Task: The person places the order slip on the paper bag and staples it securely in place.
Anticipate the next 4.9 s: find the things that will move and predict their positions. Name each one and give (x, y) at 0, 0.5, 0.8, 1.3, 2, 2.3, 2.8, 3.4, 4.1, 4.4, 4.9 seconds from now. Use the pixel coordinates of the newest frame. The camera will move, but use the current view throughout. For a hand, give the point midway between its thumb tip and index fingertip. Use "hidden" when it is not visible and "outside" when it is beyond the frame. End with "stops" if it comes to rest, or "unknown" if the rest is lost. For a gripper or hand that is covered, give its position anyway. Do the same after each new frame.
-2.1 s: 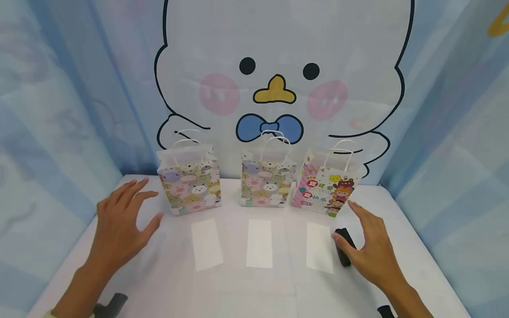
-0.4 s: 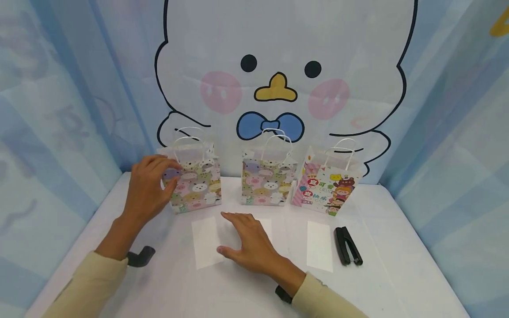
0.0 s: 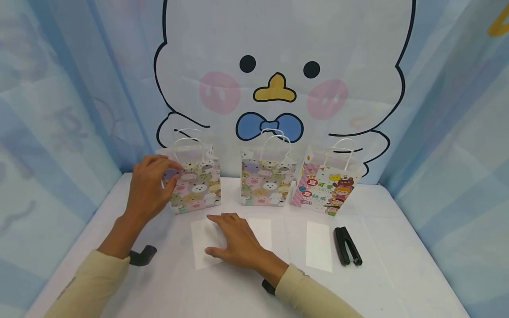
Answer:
white paper order slip: (205, 243) (205, 243) (205, 243) (206, 242) (211, 239) (210, 233) (201, 211) (200, 193) (193, 190) (194, 185) (194, 181)
right hand: (208, 231) (204, 233) (206, 234) (208, 232) (214, 230) (213, 227) (205, 209) (203, 190) (199, 188) (209, 191) (233, 202)

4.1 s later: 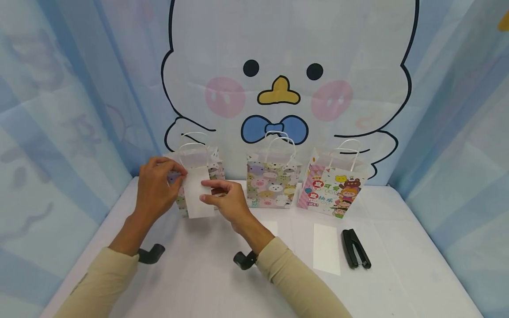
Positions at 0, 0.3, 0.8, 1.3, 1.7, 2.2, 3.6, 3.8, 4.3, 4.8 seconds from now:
right hand: (205, 190) (214, 193) (238, 203) (269, 215) (295, 221) (320, 227) (343, 238) (341, 238) (344, 240) (348, 244)

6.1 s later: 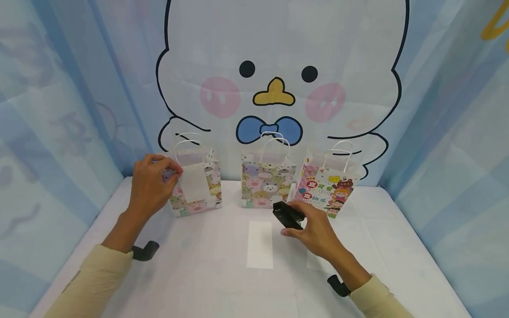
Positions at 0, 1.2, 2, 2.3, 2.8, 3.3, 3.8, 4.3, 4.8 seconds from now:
black stapler: (289, 216) (221, 187) (193, 158) (187, 154) (187, 161) (187, 163) (189, 162) (195, 152) (217, 161)
right hand: (284, 217) (220, 191) (190, 163) (184, 159) (186, 166) (187, 170) (188, 168) (193, 157) (214, 166)

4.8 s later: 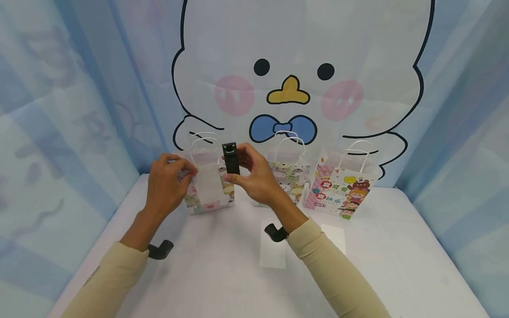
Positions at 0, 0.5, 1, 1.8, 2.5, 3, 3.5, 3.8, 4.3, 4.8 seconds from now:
black stapler: (231, 160) (256, 184) (284, 198) (308, 212) (331, 224) (346, 232) (357, 240) (358, 243) (361, 245) (366, 249)
left hand: (195, 171) (196, 171) (195, 168) (236, 164) (266, 169) (272, 168) (273, 166) stops
right hand: (228, 165) (253, 189) (278, 200) (305, 215) (330, 223) (343, 232) (354, 240) (356, 245) (355, 246) (334, 233)

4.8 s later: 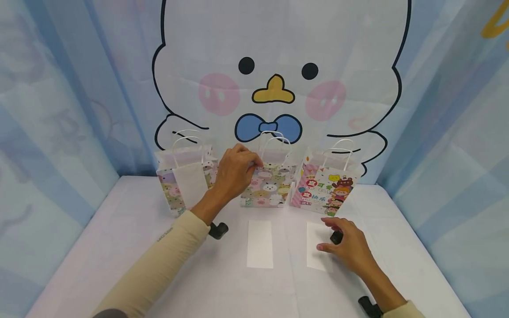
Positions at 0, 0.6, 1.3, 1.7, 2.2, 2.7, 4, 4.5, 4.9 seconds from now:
white paper order slip: (260, 244) (260, 244) (260, 244) (260, 244) (261, 242) (264, 234) (267, 189) (266, 188) (267, 183)
right hand: (320, 230) (284, 233) (262, 238) (262, 238) (265, 233) (266, 228) (271, 185) (271, 183) (279, 187)

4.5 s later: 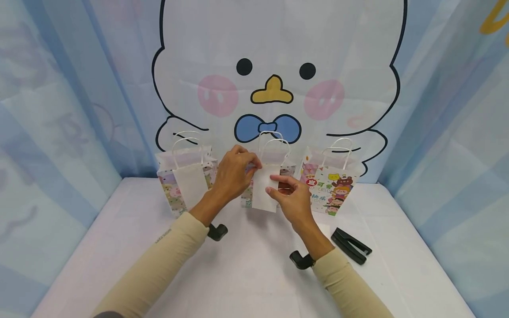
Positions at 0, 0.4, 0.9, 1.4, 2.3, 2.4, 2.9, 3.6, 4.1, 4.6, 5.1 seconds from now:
black stapler: (351, 246) (351, 246) (351, 246) (351, 246) (351, 246) (350, 243) (348, 242) (346, 240) (329, 227) (308, 212) (289, 190)
right hand: (270, 183) (279, 187) (304, 205) (328, 222) (342, 240) (341, 240) (340, 241) (339, 239) (324, 223) (303, 208) (288, 190)

